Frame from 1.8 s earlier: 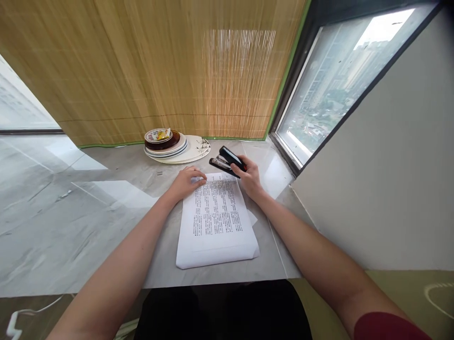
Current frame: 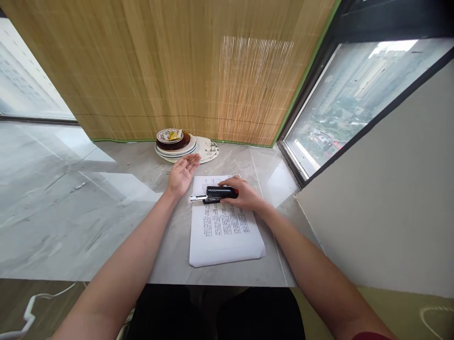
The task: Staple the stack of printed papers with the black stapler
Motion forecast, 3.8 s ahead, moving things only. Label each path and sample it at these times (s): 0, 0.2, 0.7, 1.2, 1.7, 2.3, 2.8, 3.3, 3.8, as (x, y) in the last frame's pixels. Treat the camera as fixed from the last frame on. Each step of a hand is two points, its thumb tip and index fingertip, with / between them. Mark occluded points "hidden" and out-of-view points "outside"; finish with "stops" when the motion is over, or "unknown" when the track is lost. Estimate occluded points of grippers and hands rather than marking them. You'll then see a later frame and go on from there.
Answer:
black stapler: (221, 194) (226, 186) (224, 179) (229, 183) (220, 199) stops
strip of staples: hidden hidden hidden (196, 167) (209, 175) hidden hidden hidden (251, 172)
left hand: (189, 160)/(195, 157) (192, 157)/(204, 161) (203, 169)/(211, 172) (198, 167)/(203, 164) (211, 176)/(215, 173) (203, 167)/(211, 172) (181, 177)/(184, 171) (186, 174)/(195, 169) (199, 166)/(197, 161)
right hand: (222, 199)/(221, 188) (224, 191)/(224, 185) (231, 186)/(217, 185) (227, 189)/(227, 180) (217, 196)/(211, 185) (217, 193)/(211, 181) (258, 175)/(252, 174) (250, 174)/(244, 170) (221, 206)/(216, 195)

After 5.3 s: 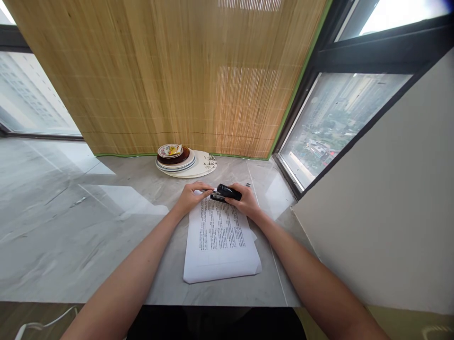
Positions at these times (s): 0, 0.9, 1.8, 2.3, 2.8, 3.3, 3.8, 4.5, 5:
black stapler: (227, 194) (227, 195) (229, 193) (230, 199) (223, 201) (233, 211) (208, 219) (208, 219) (225, 215)
stack of printed papers: (221, 235) (221, 235) (221, 235) (221, 235) (221, 235) (237, 236) (219, 244) stops
left hand: (213, 191)/(214, 190) (216, 196)/(217, 193) (215, 193)/(216, 192) (217, 200)/(216, 189) (216, 201)/(213, 190) (193, 174)/(199, 180) (179, 173)/(177, 192) (206, 192)/(191, 200) (217, 193)/(217, 194)
right hand: (226, 198)/(225, 191) (225, 199)/(225, 194) (227, 198)/(227, 192) (229, 204)/(227, 197) (222, 208)/(221, 199) (234, 206)/(238, 206) (212, 198)/(210, 189) (219, 203)/(211, 198) (219, 224)/(218, 209)

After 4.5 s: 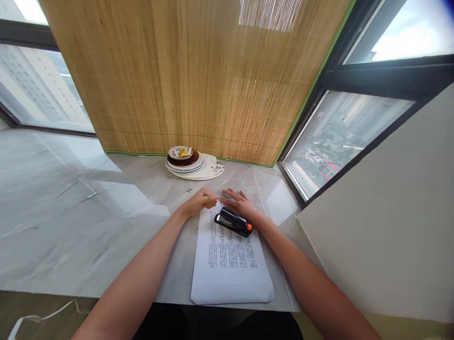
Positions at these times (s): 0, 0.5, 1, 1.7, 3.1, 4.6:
black stapler: (233, 222) (244, 217) (242, 220) (261, 195) (244, 224) (252, 198)
left hand: (218, 195)/(202, 201) (226, 197)/(226, 198) (227, 201)/(227, 202) (227, 201)/(228, 202) (226, 198)/(227, 198) (225, 190)/(222, 195)
right hand: (227, 206)/(218, 201) (229, 227)/(228, 212) (231, 221)/(224, 208) (258, 194)/(251, 184) (249, 219)/(237, 214) (248, 196)/(241, 188)

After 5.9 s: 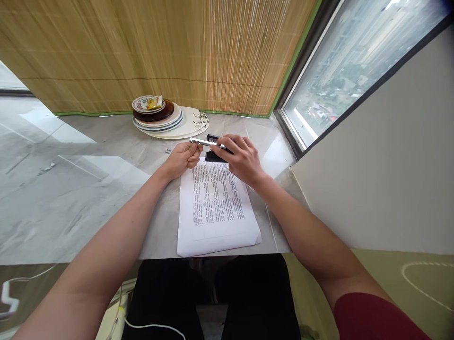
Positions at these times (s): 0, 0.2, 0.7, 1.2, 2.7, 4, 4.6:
black stapler: (220, 148) (220, 148) (221, 148) (222, 147) (216, 183) stops
strip of staples: hidden hidden hidden hidden (207, 157) (236, 141) (248, 143)
left hand: (200, 140)/(201, 152) (201, 141)/(201, 152) (200, 140)/(201, 151) (200, 137)/(201, 150) (206, 156)/(202, 166) (200, 144)/(199, 157) (176, 152)/(177, 149)
right hand: (223, 158)/(207, 149) (224, 157)/(207, 149) (220, 158)/(208, 149) (218, 158)/(208, 150) (212, 157)/(210, 154) (236, 146)/(235, 144) (250, 148)/(246, 141)

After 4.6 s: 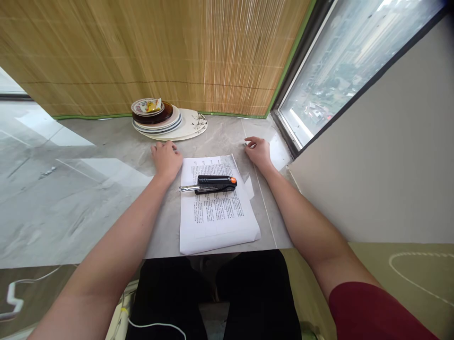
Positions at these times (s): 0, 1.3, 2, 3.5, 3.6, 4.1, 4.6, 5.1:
black stapler: (216, 183) (227, 143) (223, 149) (217, 158) (214, 158) (230, 147) (242, 157) (238, 161)
stack of printed papers: (216, 203) (216, 203) (216, 203) (216, 203) (216, 203) (216, 203) (204, 194) (204, 193)
strip of staples: hidden (186, 141) (199, 148) hidden hidden hidden hidden hidden
left hand: (175, 154)/(176, 150) (192, 142)/(190, 138) (199, 147)/(201, 146) (208, 160)/(204, 151) (207, 158)/(203, 152) (212, 168)/(215, 156) (217, 175)/(221, 162) (217, 181)/(230, 175)
right hand: (247, 148)/(243, 141) (230, 146)/(223, 132) (226, 151)/(218, 139) (221, 158)/(206, 149) (218, 160)/(202, 152) (235, 150)/(227, 142) (242, 160)/(236, 157) (232, 164)/(226, 159)

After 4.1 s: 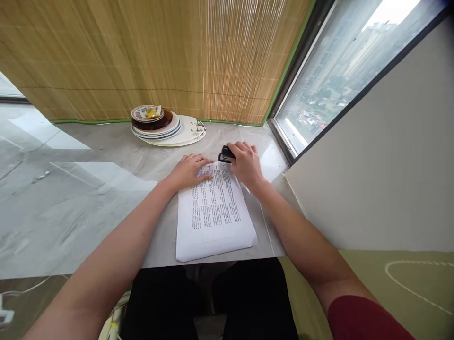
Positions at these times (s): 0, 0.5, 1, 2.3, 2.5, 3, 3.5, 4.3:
black stapler: (228, 154) (241, 164) (237, 167) (230, 169) (227, 169) (244, 163) (218, 163) (224, 189)
stack of printed papers: (214, 209) (203, 200) (202, 200) (202, 201) (202, 201) (203, 201) (208, 198) (208, 198)
left hand: (211, 174)/(213, 163) (216, 181)/(219, 168) (216, 187)/(228, 182) (216, 188)/(227, 183) (215, 188)/(226, 183) (216, 187)/(226, 176) (163, 129)/(169, 156) (175, 135)/(167, 156)
right hand: (234, 157)/(225, 149) (240, 167)/(234, 164) (230, 171)/(225, 166) (231, 172)/(224, 172) (229, 171)/(223, 172) (239, 169)/(240, 163) (213, 170)/(220, 166) (230, 155)/(236, 156)

